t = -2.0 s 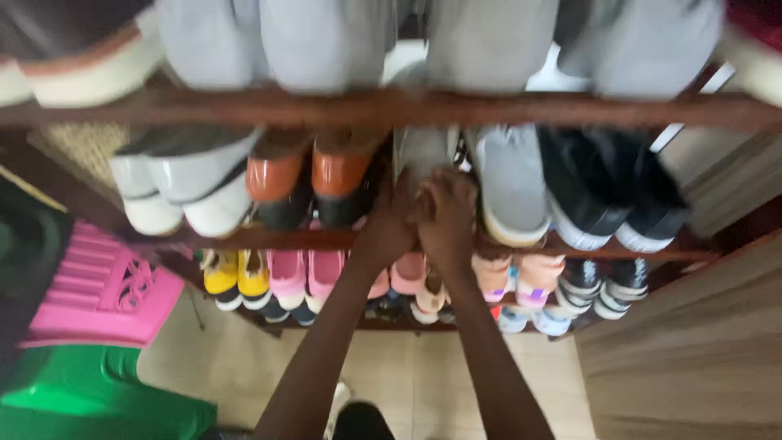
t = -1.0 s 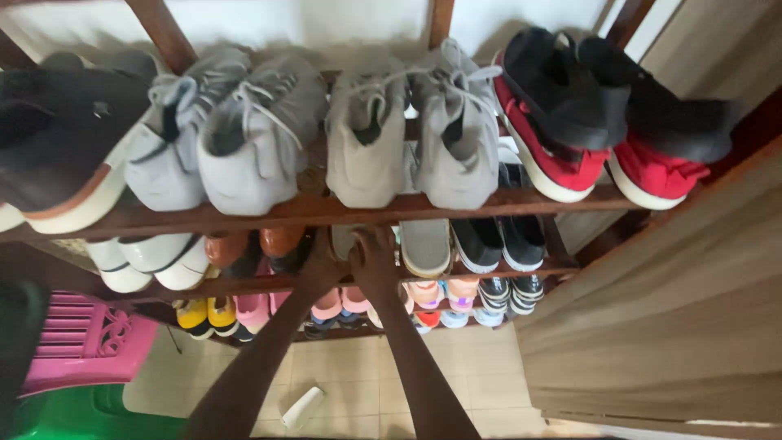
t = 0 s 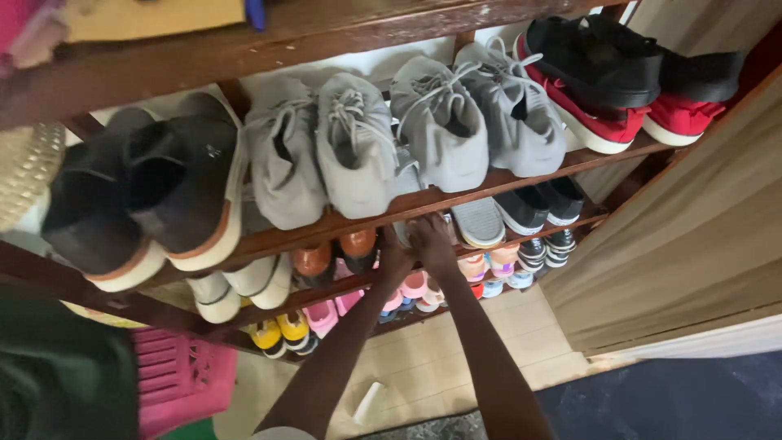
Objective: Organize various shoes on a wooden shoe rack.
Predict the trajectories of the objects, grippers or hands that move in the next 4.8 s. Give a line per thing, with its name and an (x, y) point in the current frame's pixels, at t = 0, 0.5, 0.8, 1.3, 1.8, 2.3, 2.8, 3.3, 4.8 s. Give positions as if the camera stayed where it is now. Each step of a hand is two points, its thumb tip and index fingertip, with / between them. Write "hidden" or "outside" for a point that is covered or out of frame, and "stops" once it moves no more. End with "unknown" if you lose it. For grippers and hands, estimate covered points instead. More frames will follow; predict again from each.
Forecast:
gray fabric slipper: (409, 225) (410, 231) (408, 231) (426, 221) (405, 220) (377, 230) stops
gray lace-up sneaker: (356, 144) (356, 144) (356, 144) (356, 144) (356, 144) (356, 144) (351, 130) (348, 134) (507, 68)
left hand: (423, 248)/(390, 218) (413, 243)/(395, 217) (424, 257)/(394, 219) (401, 271)/(410, 247) (322, 239)/(268, 188) (302, 234)/(259, 185) (304, 232)/(251, 178) (311, 228)/(252, 181) (314, 223)/(255, 180)
right hand: (412, 234)/(412, 221) (409, 247)/(414, 228) (401, 252)/(422, 224) (426, 245)/(441, 220) (412, 240)/(420, 215) (337, 221)/(349, 189) (332, 199)/(361, 149) (321, 216)/(357, 154) (510, 111)/(563, 54)

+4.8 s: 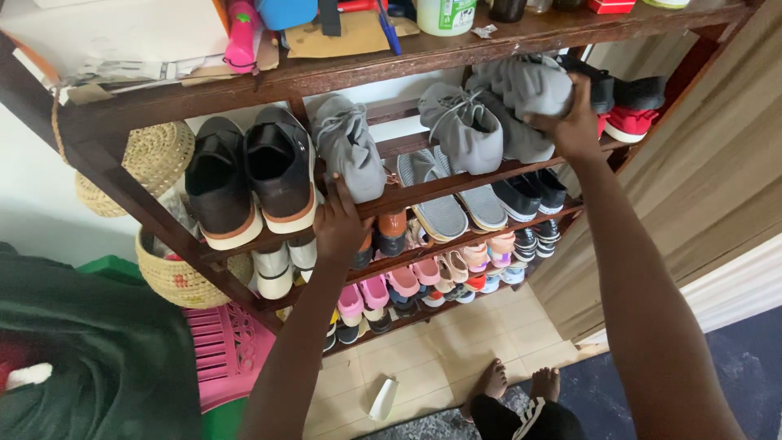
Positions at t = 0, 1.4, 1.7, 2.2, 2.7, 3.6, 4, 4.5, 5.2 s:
gray lace-up sneaker: (523, 88) (539, 93) stops
gray lace-up sneaker: (349, 148) (347, 145) (350, 146) (450, 105) (471, 101) stops
black leather shoe with white sole: (280, 167) (280, 167) (280, 167) (280, 167) (280, 167) (280, 167) (280, 167) (286, 163) (307, 161)
left hand: (372, 213)/(335, 175) (369, 217)/(340, 191) (370, 218)/(340, 189) (373, 218)/(341, 191) (375, 217)/(343, 190) (370, 220)/(346, 192) (374, 218)/(344, 187) (323, 196)/(267, 172) (342, 196)/(305, 173)
right hand: (525, 120)/(562, 78) (345, 192)/(374, 152) (352, 186)/(383, 154) (461, 111)/(487, 92) (480, 103)/(511, 91) (458, 154)/(503, 125) (389, 204)/(395, 184) (392, 204)/(399, 185) (389, 203)/(423, 171)

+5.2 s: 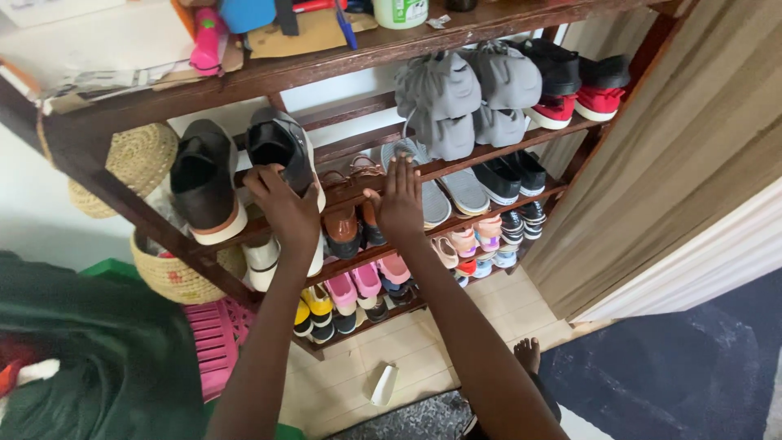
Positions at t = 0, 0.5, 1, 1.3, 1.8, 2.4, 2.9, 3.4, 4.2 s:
black leather shoe with white sole: (282, 153) (331, 140) (349, 123) (368, 112) (378, 109) (379, 125) stops
black leather shoe with white sole: (205, 181) (205, 181) (205, 181) (205, 181) (205, 181) (205, 181) (201, 170) (211, 177) (309, 145)
left hand: (317, 183)/(278, 163) (366, 168)/(337, 150) (387, 152)/(359, 127) (408, 144)/(382, 120) (418, 141)/(394, 117) (301, 184)/(240, 170) (237, 195)/(161, 200) (248, 201)/(186, 204) (343, 175)/(290, 152)
right hand: (365, 190)/(396, 157) (373, 189)/(409, 155) (423, 202)/(429, 160) (431, 201)/(430, 159) (428, 204)/(429, 160) (426, 204)/(425, 162) stops

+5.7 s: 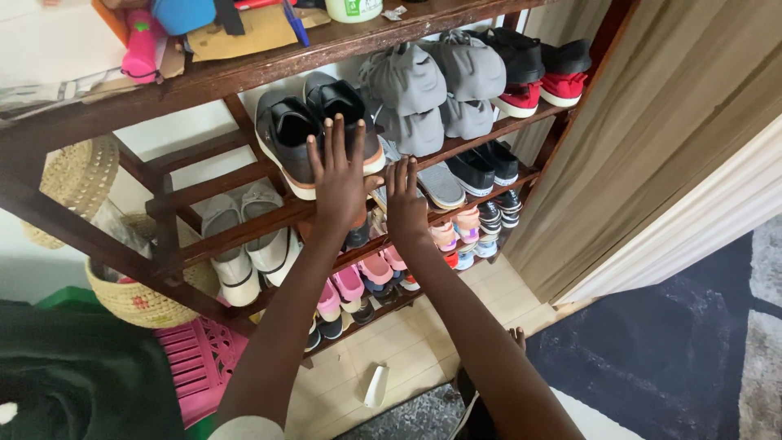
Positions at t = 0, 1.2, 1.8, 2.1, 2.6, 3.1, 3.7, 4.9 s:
gray fabric slipper: (393, 151) (393, 151) (393, 151) (393, 151) (393, 151) (402, 195) (396, 212) (258, 222)
left hand: (382, 179)/(359, 121) (378, 168)/(354, 117) (339, 157)/(300, 132) (339, 159)/(298, 131) (341, 160)/(269, 125) (340, 164)/(269, 127) (343, 164)/(272, 129) outside
right hand: (402, 201)/(394, 160) (402, 201)/(393, 160) (403, 203)/(393, 159) (401, 204)/(395, 159) (426, 199)/(417, 173) (422, 207)/(431, 200) (418, 244)/(412, 239) (339, 258)/(328, 231)

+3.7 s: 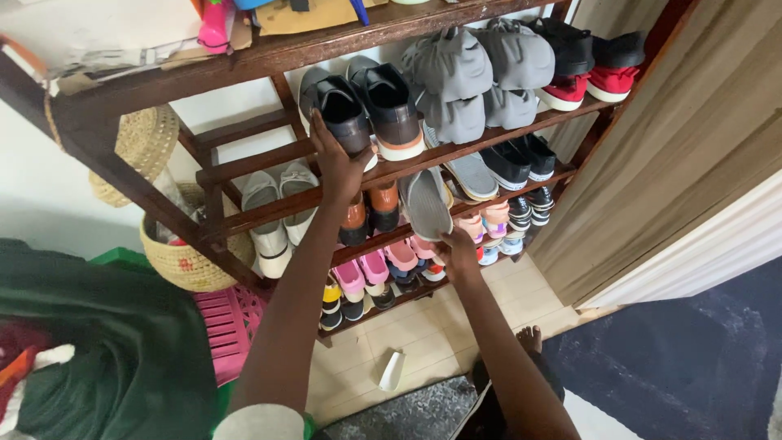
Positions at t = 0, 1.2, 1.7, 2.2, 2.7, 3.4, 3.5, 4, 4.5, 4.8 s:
gray fabric slipper: (424, 199) (298, 196) (275, 192) (220, 161) (217, 162) stops
left hand: (377, 148)/(313, 109) (77, 165)/(17, 174) (167, 207)/(175, 207) (181, 212)/(180, 213) (182, 210)/(182, 211) (176, 215)/(177, 215) stops
right hand: (443, 232)/(437, 227) (372, 235)/(361, 210) (328, 243)/(330, 209) (236, 201)/(253, 170) (226, 204)/(248, 176) (395, 202)/(395, 205) (418, 206)/(424, 200) (469, 196)/(495, 180) (461, 191)/(492, 166) (457, 195)/(487, 170)

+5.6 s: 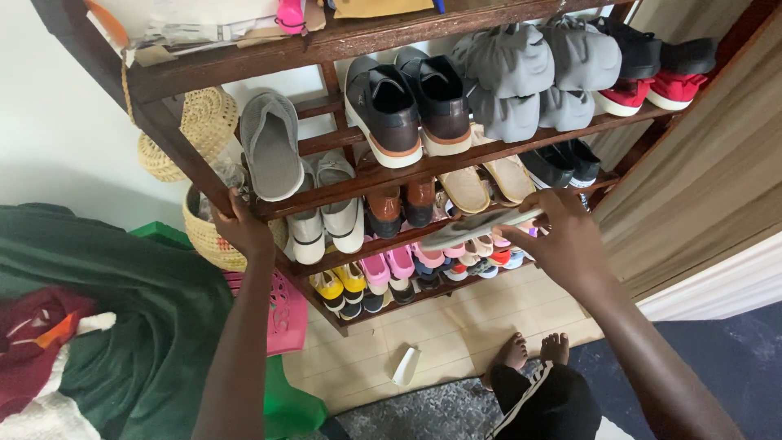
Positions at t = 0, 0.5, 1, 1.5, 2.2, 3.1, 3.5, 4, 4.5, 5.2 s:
gray fabric slipper: (481, 229) (382, 155) (336, 135) (321, 134) (327, 133) stops
tan flat sandal: (463, 186) (463, 186) (463, 186) (463, 186) (463, 186) (463, 186) (468, 190) (468, 190) (482, 183) (488, 216)
right hand: (504, 231)/(529, 207) (443, 185)/(449, 158) (351, 182)/(342, 160) (339, 185)/(329, 164) (328, 203)/(342, 164) (449, 209)/(471, 196) (458, 209)/(480, 185) (456, 204)/(482, 180) (473, 196)/(497, 181) (550, 239)/(540, 220)

